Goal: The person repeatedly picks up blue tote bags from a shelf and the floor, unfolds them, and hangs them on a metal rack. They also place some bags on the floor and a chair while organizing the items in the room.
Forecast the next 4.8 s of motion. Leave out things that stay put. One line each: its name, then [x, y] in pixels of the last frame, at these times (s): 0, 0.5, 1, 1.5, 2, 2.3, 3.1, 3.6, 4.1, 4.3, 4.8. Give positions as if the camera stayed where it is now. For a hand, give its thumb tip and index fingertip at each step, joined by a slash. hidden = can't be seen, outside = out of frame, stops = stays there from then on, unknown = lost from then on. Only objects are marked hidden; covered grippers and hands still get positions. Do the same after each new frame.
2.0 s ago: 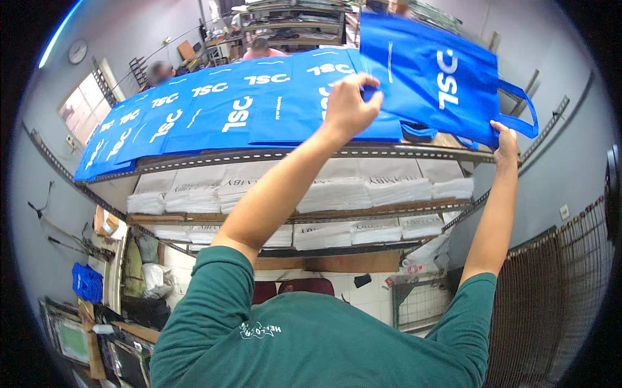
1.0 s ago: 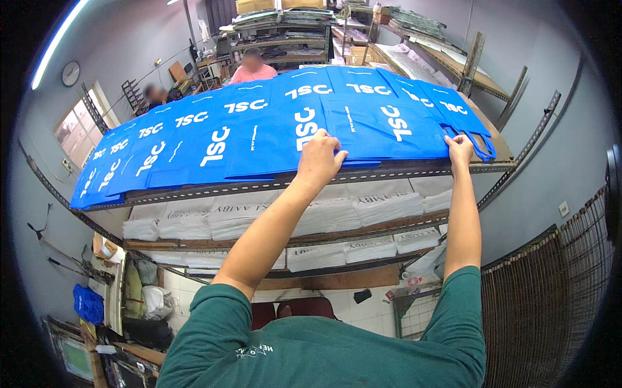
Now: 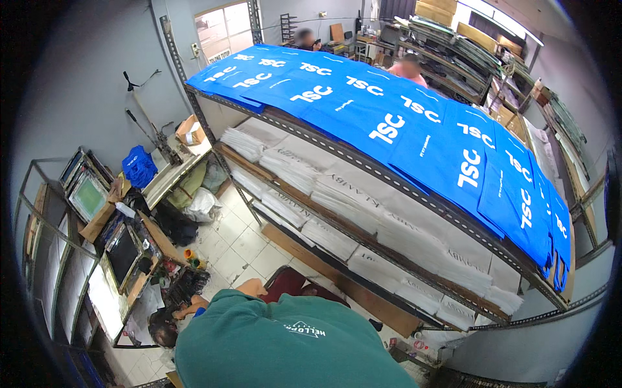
blue TSC tote bag: hidden hidden hidden hidden hidden outside outside [440, 383] [405, 370] [456, 372] [582, 260]
left hand: [266, 295]/[259, 290] [319, 277]/[313, 271] [299, 269]/[294, 267] [359, 281]/[353, 281] [331, 269]/[330, 269] [340, 269]/[337, 268] [372, 334]/[364, 332] [457, 334]/[451, 344] [427, 346]/[437, 345] [478, 345]/[491, 339] [581, 220]/[583, 190]
right hand: [382, 342]/[392, 338] [423, 321]/[428, 319] [361, 384]/outside [337, 380]/[337, 383] outside outside outside outside [390, 381]/[400, 378] outside [566, 301]/[575, 314]

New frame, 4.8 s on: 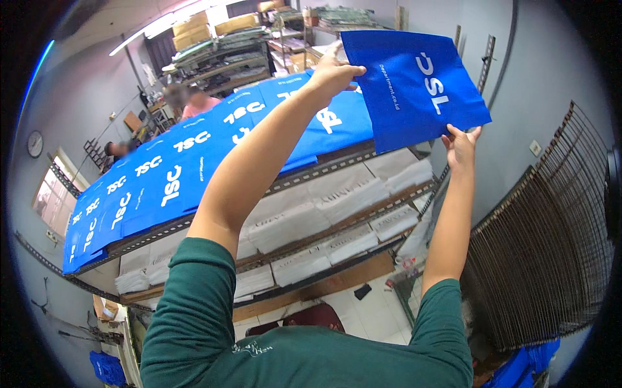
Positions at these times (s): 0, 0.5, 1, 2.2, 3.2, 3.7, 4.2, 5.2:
blue TSC tote bag: [418, 87] [382, 113] stops
left hand: [368, 69]/[352, 49] [220, 203]/[200, 161] [191, 263]/[178, 241] [206, 273]/[196, 248] [348, 304]/[353, 293] [291, 299]/[288, 293] [292, 296]/[294, 289] [291, 302]/[293, 294]
right hand: [448, 125]/[474, 119] [415, 122]/[429, 111] [412, 126]/[427, 119] [417, 128]/[432, 127] [395, 371]/[400, 374] [375, 378]/[382, 381] [377, 350]/[386, 350] [449, 368]/[438, 365]

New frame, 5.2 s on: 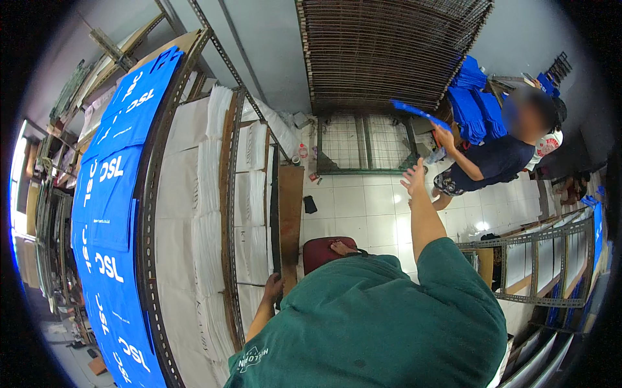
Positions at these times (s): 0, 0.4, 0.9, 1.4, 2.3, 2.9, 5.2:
blue TSC tote bag: [423, 114] [377, 167] [347, 169] [325, 205] [220, 38] [150, 43] hidden
left hand: [285, 279]/[279, 274] [290, 262]/[284, 258] [280, 210]/[311, 217] [289, 224]/[289, 215] [114, 50]/[116, 44] [177, 371]/[161, 365] [303, 331]/[295, 328]
right hand: [422, 158]/[414, 167] [409, 157]/[397, 162] [378, 149]/[372, 150] [364, 204]/[360, 208] [269, 38]/[272, 12] [175, 38]/[182, 18] [424, 206]/[423, 195]

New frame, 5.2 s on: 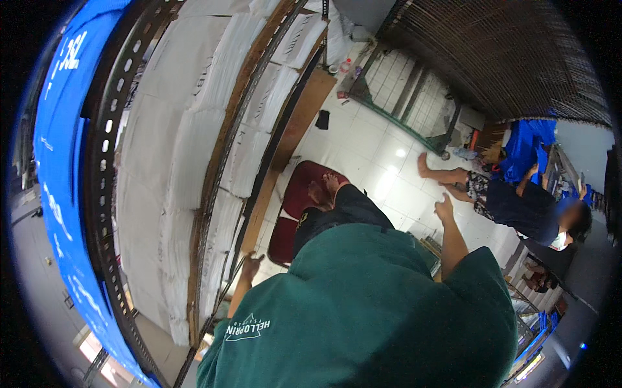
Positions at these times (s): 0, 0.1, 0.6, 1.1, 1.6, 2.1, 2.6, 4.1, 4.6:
blue TSC tote bag: hidden hidden [498, 141] [498, 141] [421, 143] [429, 157] [438, 156] [324, 262] [301, 266]
red padded chair: [299, 202] [299, 202] [313, 205] [316, 229] [320, 230] [315, 222] [352, 186] [362, 168] [362, 168]
left hand: [265, 258]/[258, 251] [272, 245]/[261, 242] [296, 261]/[283, 273] [294, 260]/[274, 266] [301, 263]/[282, 268] [299, 265]/[280, 269] [332, 226]/[313, 226] [332, 262]/[308, 254] [307, 278]/[295, 277]
right hand: [438, 204]/[443, 193] [447, 183]/[454, 170] [421, 166]/[425, 155] [438, 199]/[425, 174] [445, 188]/[434, 178] [441, 182]/[437, 173] [458, 174]/[455, 167] [353, 229]/[339, 217] [318, 212]/[318, 212]

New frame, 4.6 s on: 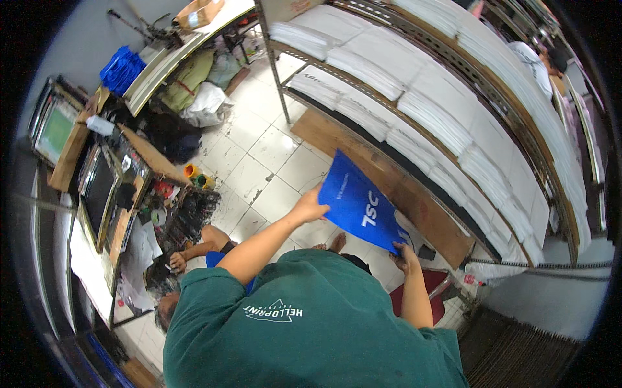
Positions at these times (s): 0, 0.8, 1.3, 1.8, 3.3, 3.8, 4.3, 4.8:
blue TSC tote bag: [362, 206] [316, 168] [311, 128] [322, 132] [314, 132] stops
blue TSC tote bag: hidden hidden hidden hidden hidden [416, 371] [413, 359] [457, 267]
left hand: [327, 208]/[329, 187] [295, 178]/[294, 173] [277, 180]/[272, 181] [277, 246]/[274, 249] [289, 218]/[285, 218] [290, 161]/[291, 158] [374, 170]/[382, 166] [389, 199]/[400, 193]
right hand: [396, 243]/[394, 242] [368, 207]/[370, 208] [338, 159]/[338, 158] [348, 156]/[348, 154] [350, 180]/[356, 175] [402, 229]/[403, 235] [401, 366]/[396, 358] [446, 310]/[444, 297]

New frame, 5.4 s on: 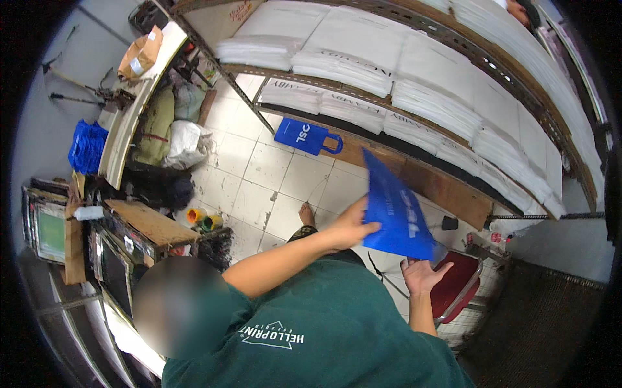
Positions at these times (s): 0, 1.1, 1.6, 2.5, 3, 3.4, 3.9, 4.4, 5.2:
blue TSC tote bag: [397, 215] [327, 170] [337, 142] stops
blue TSC tote bag: hidden hidden hidden hidden hidden hidden [498, 375] [457, 349] [441, 234]
left hand: [380, 227]/[385, 199] [305, 178]/[306, 171] [299, 225]/[292, 224] [305, 267]/[302, 267] [309, 264]/[307, 266] [307, 239]/[306, 243] [283, 216]/[284, 206] [387, 190]/[389, 183] [418, 251]/[419, 218]
right hand: [454, 263]/[426, 242] [389, 206]/[388, 204] [367, 162]/[368, 161] [365, 163]/[366, 165] [376, 233]/[377, 225] [398, 217]/[402, 211] [442, 244]/[445, 245] [455, 356]/[447, 343] [481, 278]/[463, 254]

